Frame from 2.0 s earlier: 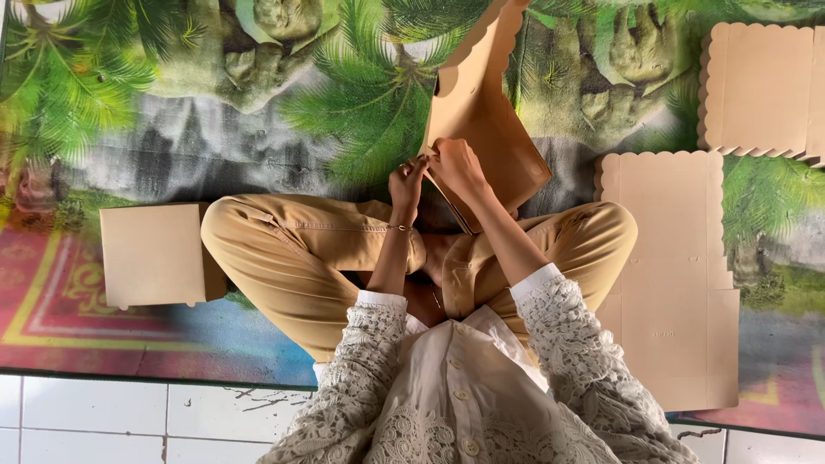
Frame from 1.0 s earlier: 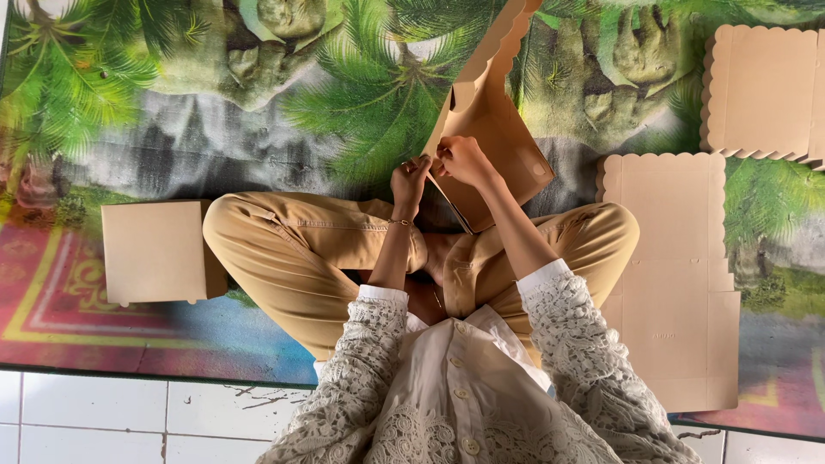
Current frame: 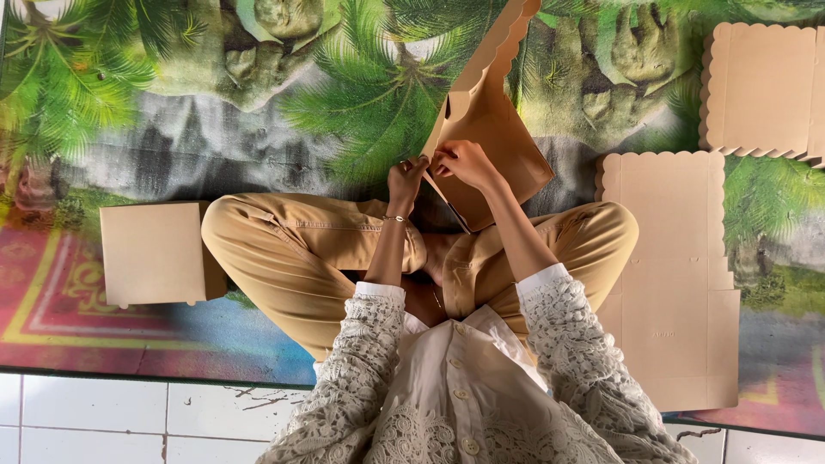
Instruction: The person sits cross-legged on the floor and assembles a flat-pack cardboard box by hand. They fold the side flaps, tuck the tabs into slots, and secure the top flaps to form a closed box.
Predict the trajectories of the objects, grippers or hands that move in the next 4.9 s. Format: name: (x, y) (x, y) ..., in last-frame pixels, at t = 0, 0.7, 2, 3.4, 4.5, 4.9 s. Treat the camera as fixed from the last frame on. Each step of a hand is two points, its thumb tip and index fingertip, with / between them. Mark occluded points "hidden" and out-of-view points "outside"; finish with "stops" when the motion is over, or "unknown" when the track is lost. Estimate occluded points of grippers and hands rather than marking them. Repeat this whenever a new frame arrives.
brown scalloped cardboard box: (490, 122) (478, 122) (427, 160) (457, 199) (457, 217) (456, 218)
left hand: (427, 158)/(417, 176) (417, 159)/(415, 173) (441, 182)/(445, 157) (449, 189)/(437, 177) (452, 198)/(442, 186) (451, 203)/(439, 192)
right hand: (434, 155)/(433, 161) (420, 160)/(426, 158) (466, 170)/(455, 178) (467, 183)/(474, 180) (466, 195)/(471, 191) (471, 197)/(475, 193)

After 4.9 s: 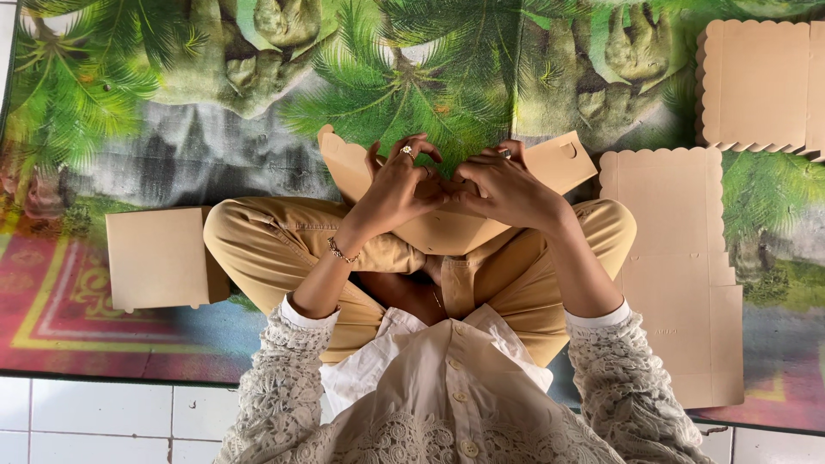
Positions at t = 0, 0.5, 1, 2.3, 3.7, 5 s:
brown scalloped cardboard box: (451, 217) (451, 219) (451, 218) (447, 203) (434, 128) (443, 111)
left hand: (445, 202)/(433, 190) (440, 208)/(436, 194) (444, 206)/(441, 193) (440, 201)/(432, 177) (413, 178)/(413, 184) (418, 170)/(403, 151)
right hand: (465, 196)/(470, 191) (456, 203)/(464, 199) (456, 203)/(458, 197) (472, 194)/(458, 171) (457, 190)/(462, 190) (439, 191)/(441, 185)

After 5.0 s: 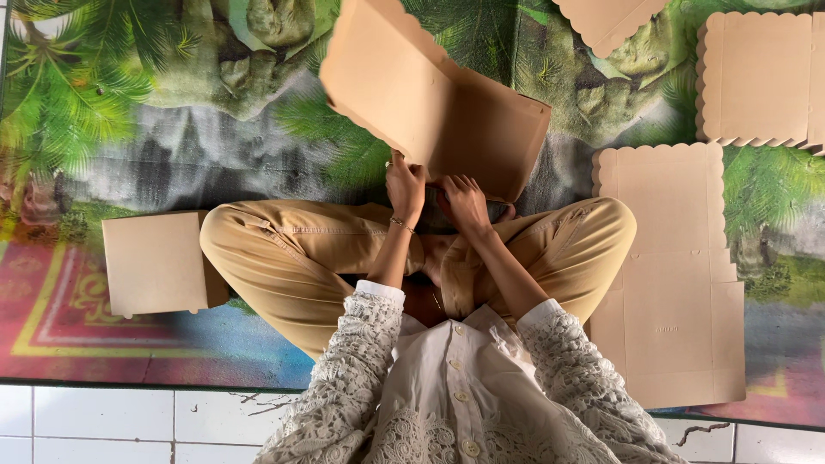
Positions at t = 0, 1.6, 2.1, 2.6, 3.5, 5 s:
brown scalloped cardboard box: (441, 110) (508, 132) (482, 115) stops
left hand: (416, 170)/(401, 150) (454, 166)/(459, 133) (456, 179)/(447, 161) (478, 181)/(440, 142) (464, 189)/(451, 184) (455, 174)/(448, 179)
right hand: (438, 190)/(440, 184) (468, 176)/(464, 167) (443, 182)/(443, 152) (459, 168)/(455, 166) (469, 171)/(464, 169) (467, 172)/(463, 175)

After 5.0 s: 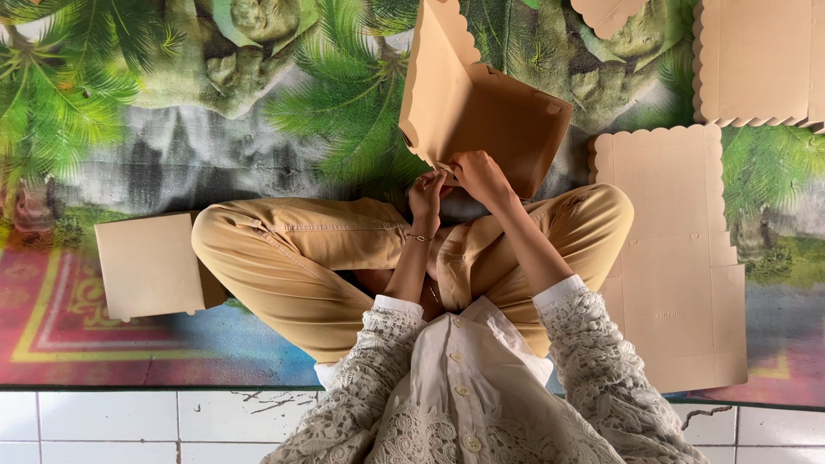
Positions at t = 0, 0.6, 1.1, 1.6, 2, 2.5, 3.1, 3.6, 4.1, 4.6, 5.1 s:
left hand: (447, 169)/(440, 174) (449, 168)/(438, 172) (450, 170)/(444, 172) (453, 171)/(445, 174) (444, 171)/(441, 172) (437, 165)/(436, 169) (427, 162)/(419, 170) (424, 163)/(425, 173) (425, 164)/(425, 172) (425, 161)/(429, 179) (424, 166)/(425, 179)
right hand: (458, 167)/(455, 170) (459, 167)/(457, 171) (460, 167)/(456, 168) (460, 167)/(455, 168) (457, 176)/(454, 168) (448, 166)/(447, 161) (443, 169)/(438, 160) (440, 166)/(433, 161) (438, 157)/(434, 155) (437, 167)/(440, 166) (436, 156)/(433, 156)

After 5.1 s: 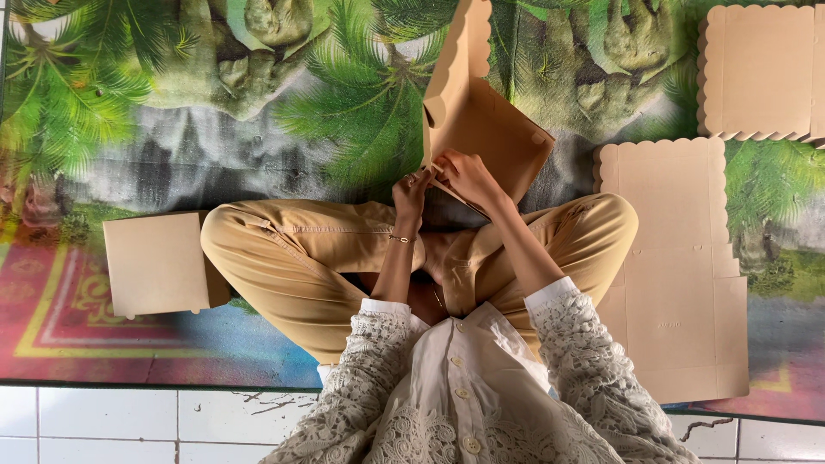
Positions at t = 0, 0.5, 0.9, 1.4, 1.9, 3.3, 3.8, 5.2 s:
brown scalloped cardboard box: (477, 121) (471, 121) (458, 119) stops
left hand: (428, 171)/(429, 185) (424, 164)/(422, 173) (408, 172)/(411, 182) (407, 168)/(406, 175) (410, 167)/(409, 172) (412, 172)/(410, 180) (411, 166)/(408, 174) (409, 161)/(398, 162)
right hand: (441, 161)/(438, 162) (428, 158)/(428, 155) (417, 167)/(415, 164) (418, 165)/(416, 166) (418, 163)/(417, 163) (422, 172)/(421, 170) (416, 162)/(414, 165) (417, 167)/(412, 168)

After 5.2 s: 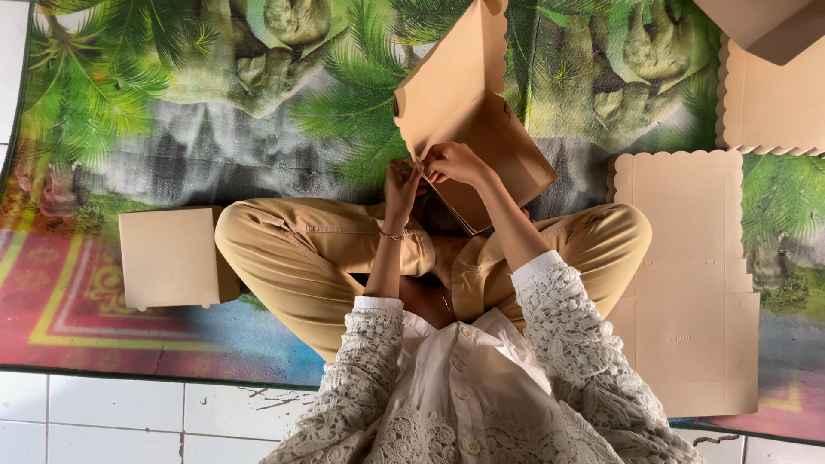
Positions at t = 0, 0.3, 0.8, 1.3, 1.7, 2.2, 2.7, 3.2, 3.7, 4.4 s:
left hand: (423, 162)/(412, 162) (424, 166)/(410, 162) (415, 155)/(398, 145) (410, 154)/(397, 150) (408, 156)/(394, 151) (406, 149)/(397, 151) (407, 150)/(400, 156) (405, 154)/(401, 160) (412, 154)/(408, 155) (418, 160)/(408, 157)
right hand: (431, 168)/(426, 168) (431, 169)/(424, 170) (417, 154)/(414, 157) (413, 151)/(411, 154) (411, 150)/(411, 154) (413, 152)/(413, 153) (412, 151)/(411, 151) (407, 149)/(409, 150) (413, 149)/(414, 145) (412, 153)/(412, 153)

